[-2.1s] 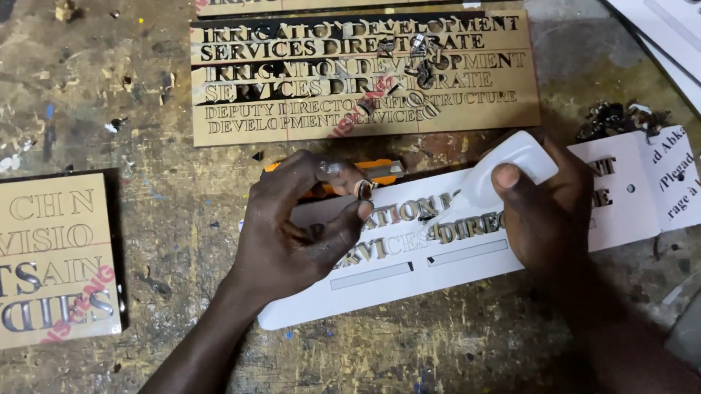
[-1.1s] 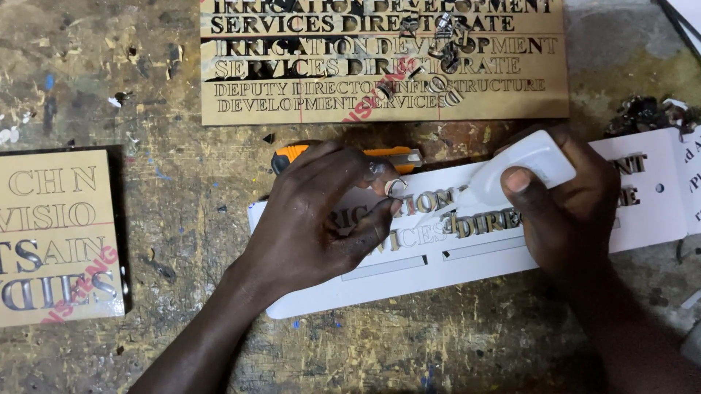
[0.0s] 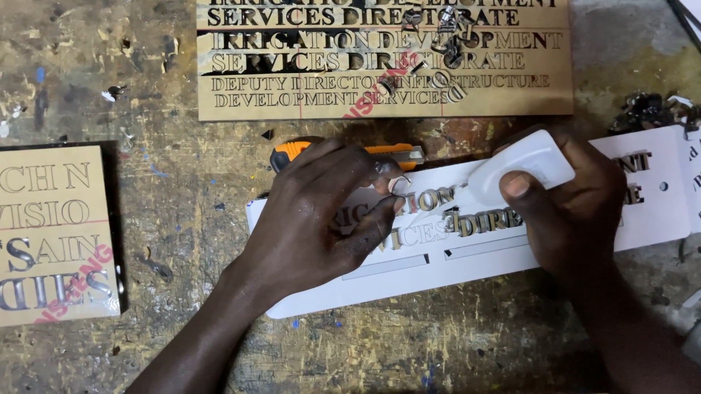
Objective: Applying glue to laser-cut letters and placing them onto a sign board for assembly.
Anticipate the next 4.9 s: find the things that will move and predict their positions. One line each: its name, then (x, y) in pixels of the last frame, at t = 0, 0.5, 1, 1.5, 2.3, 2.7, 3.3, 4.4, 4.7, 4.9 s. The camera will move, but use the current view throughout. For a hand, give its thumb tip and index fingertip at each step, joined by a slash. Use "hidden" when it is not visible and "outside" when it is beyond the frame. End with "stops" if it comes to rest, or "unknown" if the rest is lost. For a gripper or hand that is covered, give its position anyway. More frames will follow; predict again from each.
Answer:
white plastic glue bottle: (515, 174) (510, 177) (508, 179) (509, 179) (519, 174) (606, 128) (502, 127) (494, 121) stops
small laser-cut letter C: (399, 185) (400, 184) (400, 183) (402, 188) (401, 188) (396, 180) (411, 198) (423, 234) (424, 239) (418, 238)
left hand: (383, 206)/(388, 183) (388, 203)/(377, 190) (389, 201)/(379, 191) (397, 206)/(388, 189) (391, 206)/(387, 192) (390, 201)/(384, 179) (411, 221)/(421, 188) (422, 258)/(412, 211) (406, 214)/(390, 204) (395, 218)/(396, 211)
right hand: (509, 175)/(509, 166) (504, 182)/(504, 169) (503, 187)/(499, 174) (504, 187)/(495, 170) (514, 180)/(509, 169) (631, 129)/(591, 138) (503, 145)/(517, 108) (438, 246)/(427, 223) (432, 248)/(429, 224) (422, 244)/(419, 226)

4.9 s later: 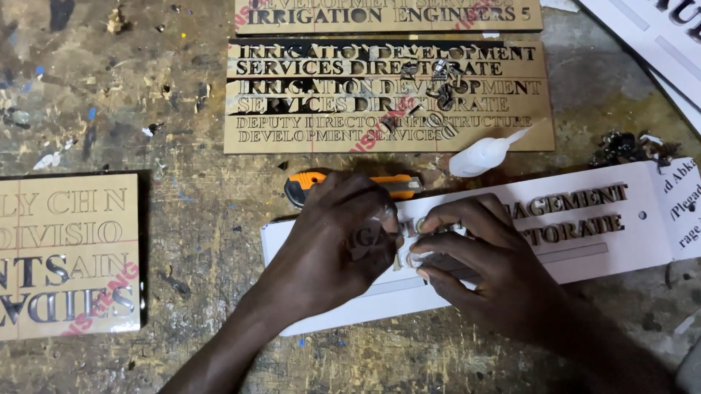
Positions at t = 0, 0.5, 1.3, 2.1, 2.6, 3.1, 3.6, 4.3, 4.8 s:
left hand: (394, 241)/(394, 235) (400, 249)/(399, 237) (395, 254)/(402, 236) (395, 256)/(399, 239) (399, 254)/(400, 240) (399, 253)/(406, 252) (399, 280)/(405, 243) (407, 272)/(407, 241) (407, 273)/(409, 242)
right hand: (419, 265)/(416, 248) (415, 265)/(415, 248) (413, 266)/(411, 246) (414, 268)/(412, 249) (430, 256)/(428, 242) (422, 261)/(423, 258) stops

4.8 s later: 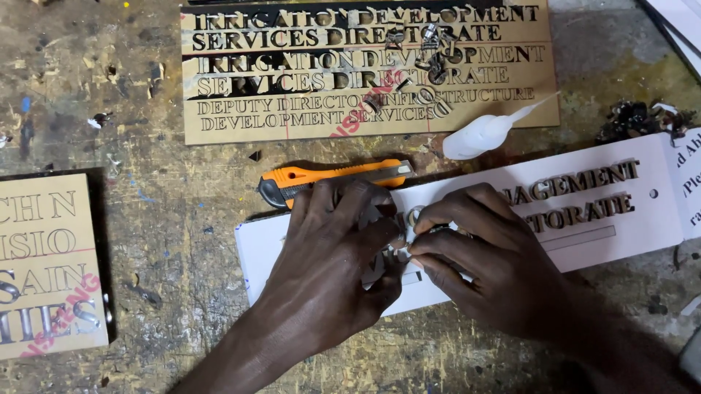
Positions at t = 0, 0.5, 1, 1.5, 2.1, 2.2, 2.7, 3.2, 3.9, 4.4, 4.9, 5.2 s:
left hand: (398, 268)/(400, 234) (388, 265)/(406, 245) (390, 263)/(405, 247) (388, 267)/(406, 247) (388, 267)/(405, 247) (389, 262)/(407, 245) (390, 256)/(404, 248) (385, 256)/(405, 243) (384, 256)/(405, 245) (383, 255)/(399, 238) (386, 258)/(401, 246) (389, 262)/(402, 241)
right hand: (413, 254)/(418, 251) (416, 254)/(410, 247) (413, 257)/(412, 253) (422, 274)/(416, 269) (419, 273)/(413, 268) (429, 256)/(421, 258) (437, 258)/(429, 252) (427, 259)/(416, 248) (431, 256)/(417, 256) (433, 252)/(413, 246) (423, 255)/(410, 250) (420, 264)/(403, 249)

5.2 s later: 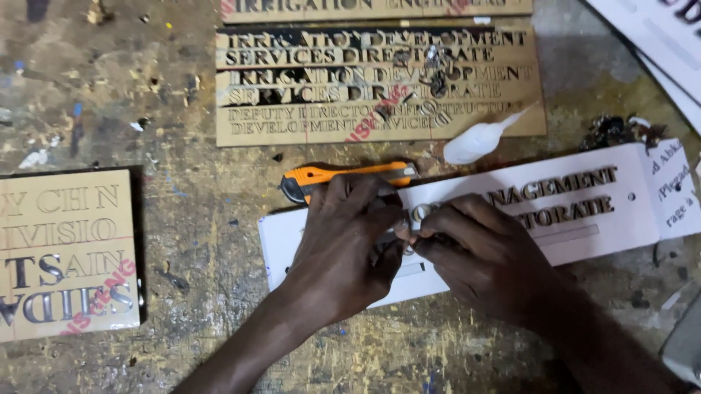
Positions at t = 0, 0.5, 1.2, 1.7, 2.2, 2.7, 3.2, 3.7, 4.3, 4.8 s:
small laser-cut letter C: (407, 247) (408, 248) (406, 252) (404, 255) (407, 249) (406, 247) (408, 247) (411, 246) (392, 241) (392, 241)
left hand: (394, 254)/(406, 235) (390, 260)/(411, 218) (389, 256)/(417, 242) (376, 238)/(398, 229) (384, 282)/(395, 260) (382, 270)/(405, 244) (378, 270)/(395, 243) (380, 265)/(397, 248) (326, 275)/(325, 277) (337, 339)/(322, 225)
right hand: (423, 249)/(407, 238) (439, 237)/(418, 242) (439, 259)/(431, 170) (475, 200)/(461, 159) (431, 259)/(420, 241) (430, 249)/(415, 238) (440, 247)/(416, 240) (437, 239)/(410, 236) (451, 242)/(427, 238) (466, 298)/(476, 200)

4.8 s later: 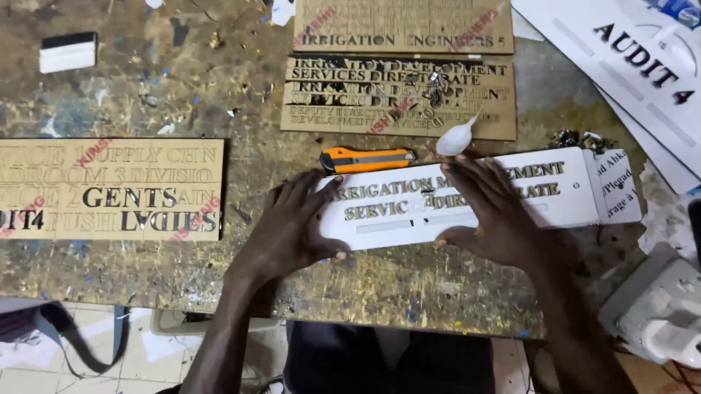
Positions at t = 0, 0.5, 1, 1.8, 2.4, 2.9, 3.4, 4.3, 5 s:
white plastic glue bottle: (456, 139) (456, 139) (456, 138) (467, 140) (466, 139) (464, 142) (484, 135) (485, 171) (482, 175)
small laser-cut letter E: (428, 200) (428, 200) (428, 200) (427, 204) hidden hidden (411, 204) (399, 176) (404, 178)
left hand: (346, 259)/(343, 177) (341, 257)/(338, 179) (344, 255)/(339, 175) (430, 210)/(429, 185) (433, 207)/(436, 180) (415, 212)/(427, 190) (425, 211)/(416, 192) (406, 186)/(404, 172) (404, 179)/(405, 160)
right hand: (437, 241)/(445, 169) (477, 173)/(496, 170) (447, 151)/(452, 127) (460, 144)/(467, 127) (458, 144)/(467, 122) (456, 147)/(465, 125) (469, 140)/(507, 103) (485, 162)/(486, 167) (478, 165)/(482, 166)

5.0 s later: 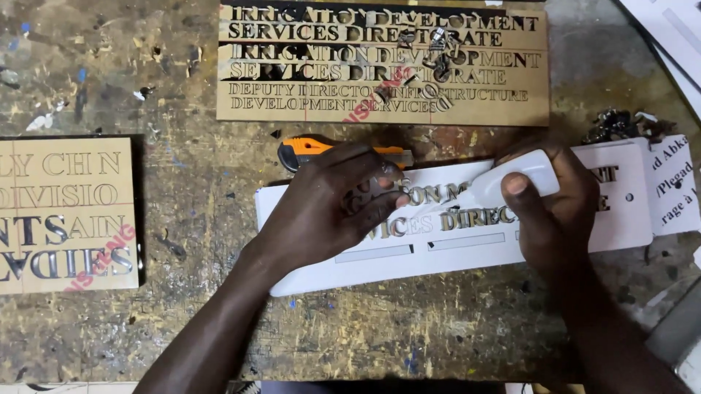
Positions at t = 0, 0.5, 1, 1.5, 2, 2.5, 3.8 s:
left hand: (403, 200)/(404, 168) (402, 202)/(403, 170) (401, 202)/(396, 185) (400, 201)/(396, 185) (399, 203)/(397, 183) (397, 203)/(390, 189) (398, 203)/(397, 184)

